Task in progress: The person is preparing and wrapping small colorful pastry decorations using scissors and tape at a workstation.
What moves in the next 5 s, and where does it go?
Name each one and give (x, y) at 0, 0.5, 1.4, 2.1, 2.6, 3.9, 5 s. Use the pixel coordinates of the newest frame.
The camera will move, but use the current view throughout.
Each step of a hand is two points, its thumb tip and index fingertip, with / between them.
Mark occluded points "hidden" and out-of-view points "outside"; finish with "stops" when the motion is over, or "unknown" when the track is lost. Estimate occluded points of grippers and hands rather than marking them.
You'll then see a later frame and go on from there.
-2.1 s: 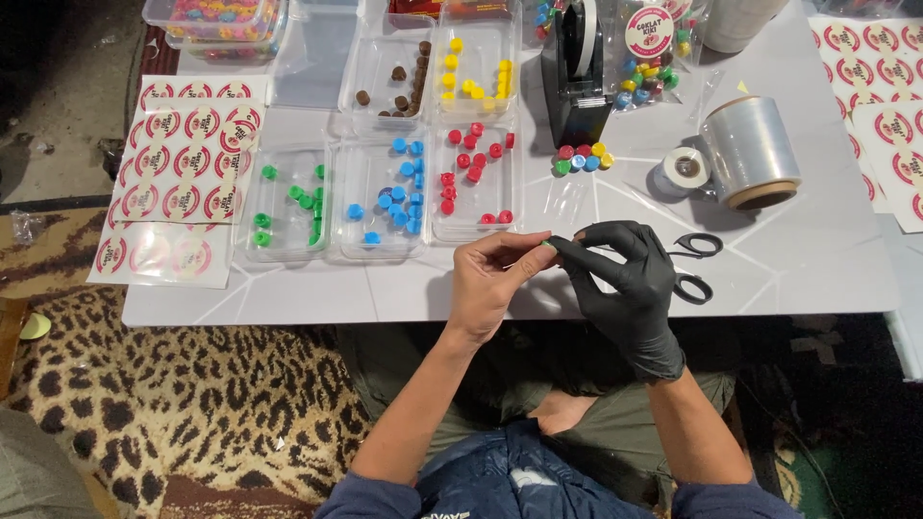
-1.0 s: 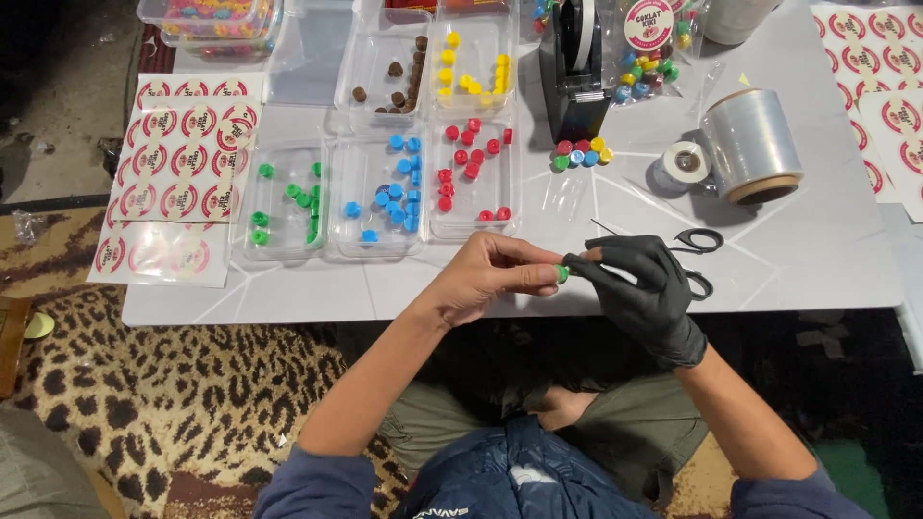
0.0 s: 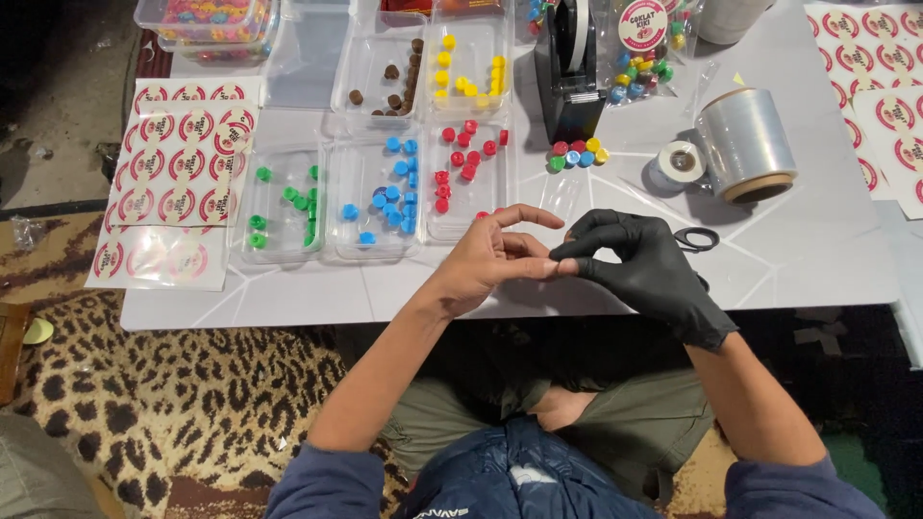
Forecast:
small green cap-shaped decoration: (557, 265) hidden hidden hidden (559, 255) (528, 260) (531, 254)
left hand: (554, 270)/(558, 224) (570, 260)/(564, 219) (565, 298)/(562, 247) (570, 285)/(571, 241) (562, 264)/(563, 224) (530, 265)/(537, 254) (531, 260)/(536, 246)
right hand: (556, 272)/(556, 257) (564, 255)/(562, 245) (551, 284)/(545, 273) (556, 287)/(555, 269) (569, 251)/(566, 222) (575, 91)/(592, 68) (591, 98)/(615, 70)

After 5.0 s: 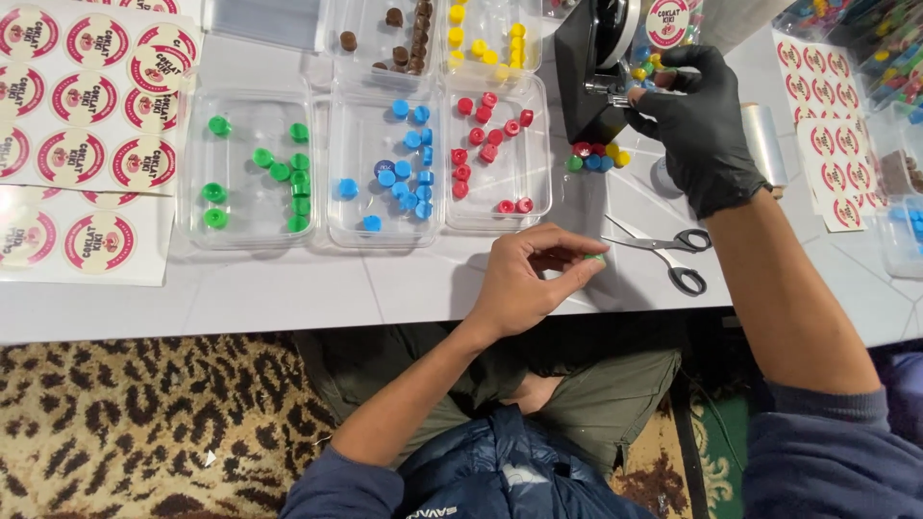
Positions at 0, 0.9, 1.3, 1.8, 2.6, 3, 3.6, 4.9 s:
small green cap-shaped decoration: (598, 258) hidden hidden (663, 209) stops
left hand: (600, 265)/(605, 250) (675, 219)/(589, 120) (672, 217)/(593, 119) (669, 219)/(651, 140) (661, 223)/(663, 193) (658, 219)/(657, 191) (660, 222)/(657, 197) (654, 214)/(657, 197)
right hand: (634, 91)/(664, 65) (623, 115)/(662, 89) (623, 120)/(663, 95) (694, 143)/(707, 103) (661, 196)/(688, 138) (672, 214)/(695, 179) (662, 219)/(693, 172) (659, 210)/(685, 188)

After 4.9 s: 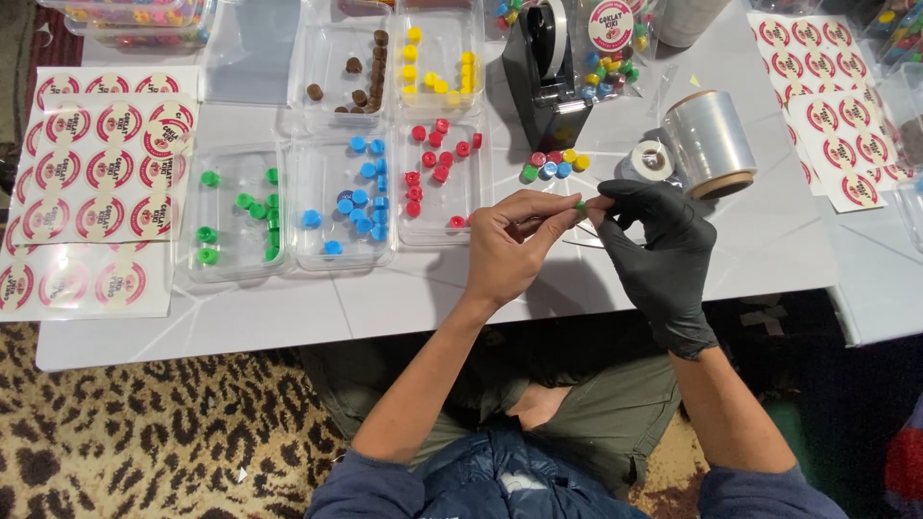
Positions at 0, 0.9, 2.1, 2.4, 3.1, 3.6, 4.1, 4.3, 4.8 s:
small green cap-shaped decoration: (581, 209) (580, 214) (579, 213) (580, 224) (594, 234) stops
left hand: (576, 213)/(576, 196) (581, 223)/(575, 198) (580, 219)/(573, 186) (584, 234)/(579, 194) (594, 242)/(592, 193) (601, 235)/(594, 190) (600, 224)/(607, 190) (594, 234)/(594, 198) (597, 224)/(601, 193)
right hand: (588, 209)/(605, 184) (579, 211)/(600, 186) (578, 224)/(595, 211) (590, 226)/(583, 224) (588, 244)/(598, 215) (588, 232)/(599, 223) (581, 246)/(590, 217) (577, 252)/(600, 205) (582, 241)/(598, 210)

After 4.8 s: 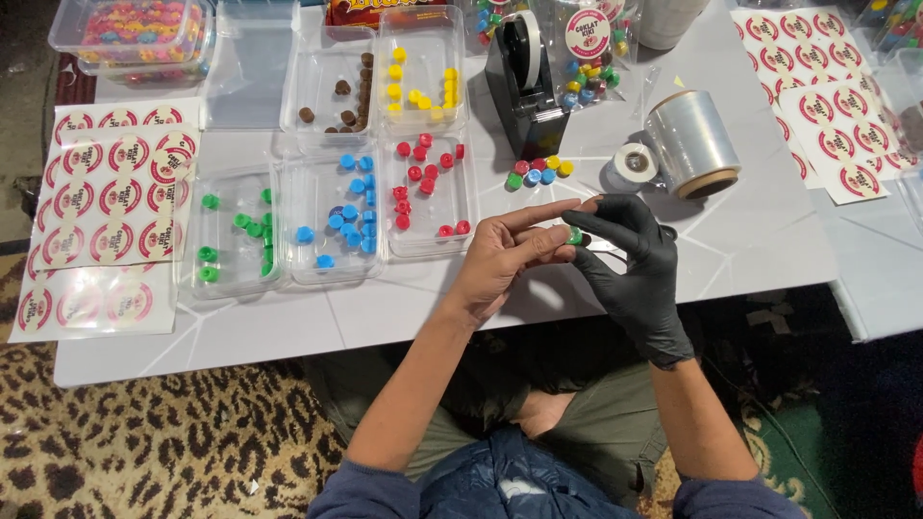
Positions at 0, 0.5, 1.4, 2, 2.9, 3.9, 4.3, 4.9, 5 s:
small green cap-shaped decoration: (574, 235) (574, 246) (571, 251) (567, 242) (566, 232) (568, 227) (546, 214) (527, 141) (526, 137)
left hand: (568, 227)/(574, 196) (572, 242)/(577, 201) (574, 245)/(574, 208) (569, 235)/(571, 210) (562, 225)/(570, 212) (570, 232)/(565, 197) (550, 221)/(549, 190) (522, 148)/(506, 81) (522, 143)/(508, 78)
right hand: (559, 244)/(573, 213) (567, 250)/(572, 232) (571, 251)/(572, 232) (565, 246)/(569, 224) (561, 235)/(562, 223) (590, 203)/(586, 196) (564, 120)/(578, 124) (555, 96)/(565, 82) (545, 100)/(560, 82)

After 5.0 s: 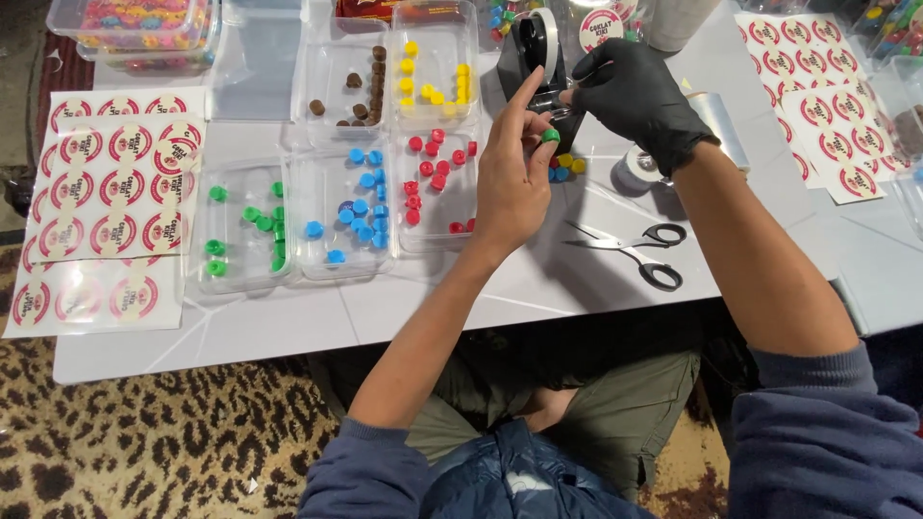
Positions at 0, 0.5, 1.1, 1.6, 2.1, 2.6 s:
small green cap-shaped decoration: (549, 136) (555, 137) (555, 135) (554, 133) (567, 132) (572, 142)
left hand: (544, 141)/(536, 76) (547, 153)/(546, 67) (549, 142)/(522, 64) (549, 136)/(521, 67) (569, 134)/(548, 66) (571, 149)/(579, 112)
right hand: (563, 98)/(578, 82) (563, 92)/(583, 72) (572, 111)/(599, 95) (569, 117)/(597, 104) (564, 140)/(593, 130) (601, 157)/(608, 140)

